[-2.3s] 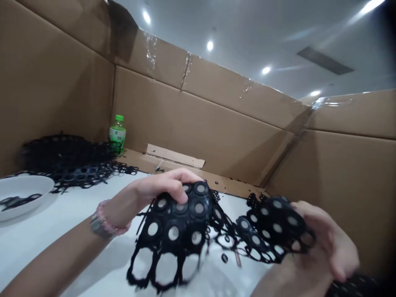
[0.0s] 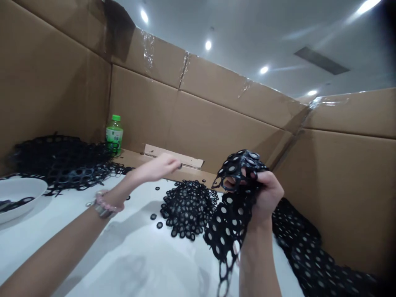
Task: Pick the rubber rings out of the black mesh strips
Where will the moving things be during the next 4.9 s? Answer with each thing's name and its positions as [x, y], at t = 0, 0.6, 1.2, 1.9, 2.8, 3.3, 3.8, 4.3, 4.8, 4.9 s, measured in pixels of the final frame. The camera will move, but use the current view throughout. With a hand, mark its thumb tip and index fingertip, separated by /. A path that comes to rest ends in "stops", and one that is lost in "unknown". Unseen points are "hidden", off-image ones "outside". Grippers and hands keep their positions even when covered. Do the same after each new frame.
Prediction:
black rubber mesh strip: [235, 198] [214, 190] [204, 184] [220, 197] [210, 194] [236, 207] [215, 191] [208, 196] [241, 190] [223, 194]
left hand: [181, 165]/[172, 172] [186, 195]/[178, 197] [204, 179]/[186, 183] [188, 196]/[180, 202] [210, 193]/[191, 192] [195, 175]/[186, 184] [195, 176]/[189, 186] [207, 175]/[202, 193] [189, 193]/[180, 195] [195, 195]/[184, 199]
right hand: [253, 173]/[247, 179] [224, 173]/[221, 170] [222, 177]/[216, 178] [232, 176]/[234, 180] [219, 182]/[220, 192] [261, 174]/[257, 192] [226, 171]/[231, 190] [211, 177]/[218, 191] [254, 168]/[254, 179] [229, 167]/[232, 177]

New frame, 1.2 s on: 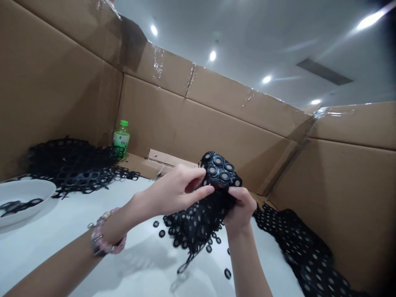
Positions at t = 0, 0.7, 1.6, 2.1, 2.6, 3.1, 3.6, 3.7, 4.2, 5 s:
black rubber mesh strip: [212, 194] [228, 208] [219, 204] [245, 219] [223, 201] [215, 206] [249, 201] [230, 205] [210, 208] [216, 204]
left hand: [212, 188]/[193, 192] [192, 204]/[185, 210] [218, 203]/[199, 202] [201, 183]/[191, 192] [201, 184]/[194, 194] [214, 184]/[209, 202] [194, 201]/[185, 202] [200, 204]/[189, 207] [213, 183]/[203, 193] [212, 181]/[209, 195]
right hand: [230, 187]/[224, 187] [240, 186]/[242, 190] [227, 193]/[229, 203] [270, 185]/[266, 204] [234, 181]/[238, 200] [219, 186]/[225, 201] [262, 179]/[262, 190] [237, 177]/[239, 187] [214, 181]/[214, 182] [215, 189]/[219, 181]

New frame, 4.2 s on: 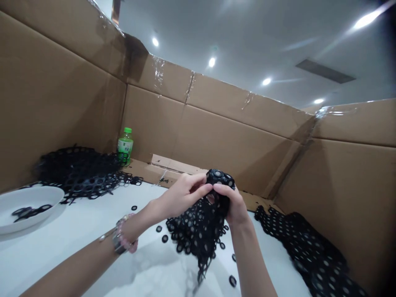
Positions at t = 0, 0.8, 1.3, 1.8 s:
black rubber mesh strip: [209, 210] [215, 207] [214, 217] [197, 224]
left hand: [212, 186]/[202, 196] [211, 184]/[208, 198] [211, 185]/[205, 177] [201, 191]/[203, 169]
right hand: [212, 184]/[214, 184] [214, 192]/[218, 183] [221, 189]/[223, 198] unknown

